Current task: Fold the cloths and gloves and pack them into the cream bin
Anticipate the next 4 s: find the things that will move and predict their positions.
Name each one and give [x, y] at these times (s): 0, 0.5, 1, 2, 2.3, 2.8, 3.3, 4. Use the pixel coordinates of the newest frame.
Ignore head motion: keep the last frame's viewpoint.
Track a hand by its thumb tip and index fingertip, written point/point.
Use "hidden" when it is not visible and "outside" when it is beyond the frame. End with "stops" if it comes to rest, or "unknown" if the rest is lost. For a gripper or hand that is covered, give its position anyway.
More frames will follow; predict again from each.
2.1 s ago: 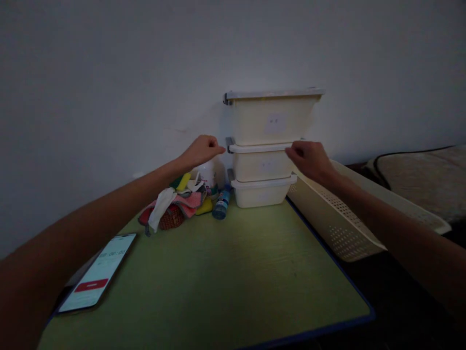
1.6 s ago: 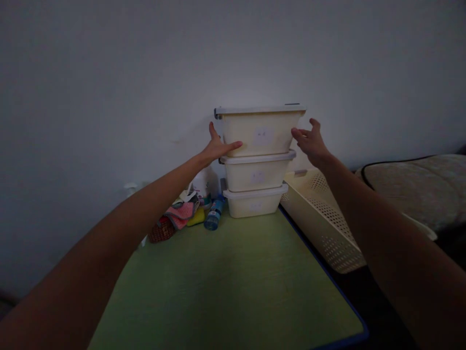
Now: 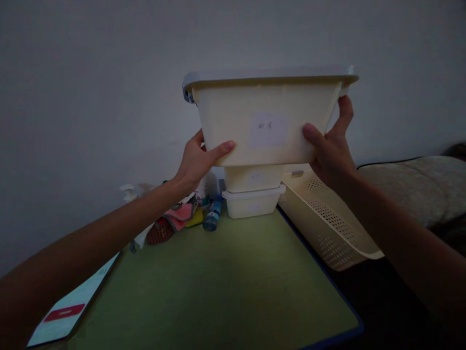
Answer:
cream plastic bin: [268, 122] [237, 144] [181, 181] [204, 252] [211, 255] [242, 252] [263, 251] [268, 260]
white bin lid with grey handle: [269, 73] [228, 86] [158, 137] [201, 219] [207, 223] [241, 220] [260, 218] [265, 228]
left hand: [234, 140]/[223, 130] [196, 162]/[193, 151] [128, 206]/[136, 191] [168, 260]/[169, 246] [174, 266]/[172, 247] [209, 258]/[201, 239] [235, 260]/[219, 239] [231, 278]/[221, 244]
right hand: [301, 127]/[333, 92] [275, 143]/[310, 97] [215, 184]/[256, 139] [223, 249]/[256, 220] [229, 253]/[261, 222] [264, 250]/[291, 223] [285, 252]/[309, 221] [307, 257]/[301, 233]

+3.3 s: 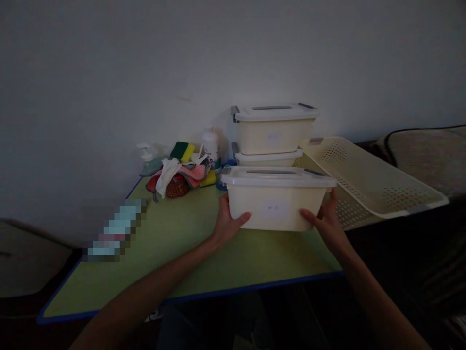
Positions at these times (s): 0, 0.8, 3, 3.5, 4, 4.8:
cream plastic bin: [275, 206] [280, 215] stops
white bin lid with grey handle: [277, 175] [280, 186] stops
left hand: [250, 211]/[233, 195] [245, 225]/[235, 199] [237, 181]/[239, 176] [237, 181]/[238, 176] [228, 180]/[230, 178] [245, 214]/[233, 176]
right hand: [299, 205]/[326, 182] [320, 212]/[315, 193] [322, 168]/[305, 178] [309, 181]/[303, 179] unknown

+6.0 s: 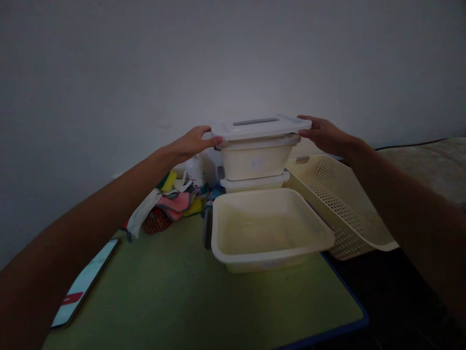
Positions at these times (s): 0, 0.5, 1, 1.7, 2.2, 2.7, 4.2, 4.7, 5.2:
cream plastic bin: [267, 230] [267, 230] [267, 230] [267, 230] [268, 231] [261, 229] [270, 225] [272, 222] [270, 221]
left hand: [224, 139]/[224, 136] [227, 143]/[228, 140] [226, 147]/[222, 137] [217, 275]/[224, 227] [237, 273]/[235, 242] [224, 245]/[224, 225] [238, 262]/[231, 229] [237, 261]/[230, 231] [228, 260]/[220, 228]
right hand: [296, 131]/[292, 117] [288, 139]/[286, 127] [293, 144]/[289, 132] [333, 198]/[309, 197] [312, 219]/[284, 212] [289, 239]/[283, 223] [287, 256]/[290, 247] [296, 256]/[299, 245] [280, 283]/[284, 278]

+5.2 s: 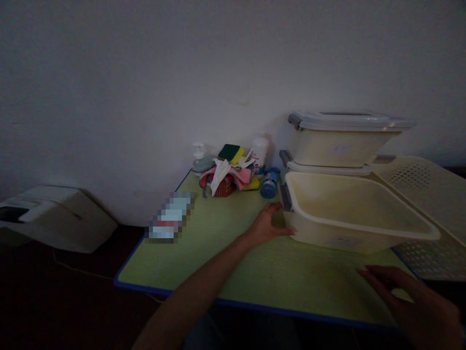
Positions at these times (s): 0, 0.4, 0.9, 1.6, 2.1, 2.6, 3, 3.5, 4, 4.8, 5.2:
yellow sponge with green scouring side: [231, 154] [231, 154] [231, 154] [231, 154] [233, 153] [235, 154] [240, 168] [243, 212] [236, 218] [241, 227] [246, 222]
left hand: [295, 236]/[286, 207] [265, 192]/[262, 186] [214, 165]/[213, 162] [218, 161]/[217, 158] [227, 154]/[223, 152] [229, 159]/[224, 152] [219, 166]/[214, 156] [225, 194]/[226, 185] [241, 209]/[234, 200] [247, 224]/[241, 202] [246, 218]/[243, 203]
right hand: [359, 271]/[360, 268] [267, 247]/[264, 254] [240, 200]/[238, 192] [246, 178]/[255, 170] [231, 157]/[240, 151] [235, 161]/[237, 160] [238, 181]/[244, 174] [255, 227]/[256, 217] [250, 241]/[244, 233] [242, 250]/[251, 209] [245, 242]/[257, 210]

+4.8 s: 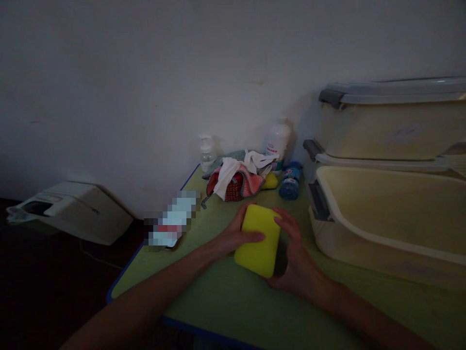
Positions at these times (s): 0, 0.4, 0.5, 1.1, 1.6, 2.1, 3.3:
yellow sponge with green scouring side: [258, 240] [265, 235] [269, 238] [265, 237] [265, 241] [258, 242] [343, 204]
left hand: [267, 237]/[256, 205] [265, 229]/[259, 207] [265, 231]/[265, 207] [253, 218]/[270, 223] [261, 222]/[266, 219] unknown
right hand: [259, 269]/[273, 218] [264, 260]/[284, 223] [264, 263]/[285, 231] [259, 264]/[261, 224] [262, 277]/[284, 224] [261, 276]/[257, 232] [343, 214]/[316, 165]

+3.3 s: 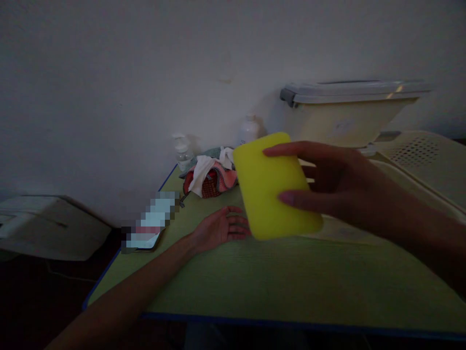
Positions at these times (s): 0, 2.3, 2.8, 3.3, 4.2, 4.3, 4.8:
yellow sponge with green scouring side: [275, 188] [299, 208] [301, 203] [303, 197] stops
left hand: [230, 207]/[241, 213] [302, 223]/[284, 185] [303, 226]/[282, 187] [303, 228]/[281, 187] [266, 193]/[255, 168] [243, 169]/[240, 153] [223, 167]/[223, 161]
right hand: [276, 195]/[260, 158] [331, 216]/[316, 216] unknown

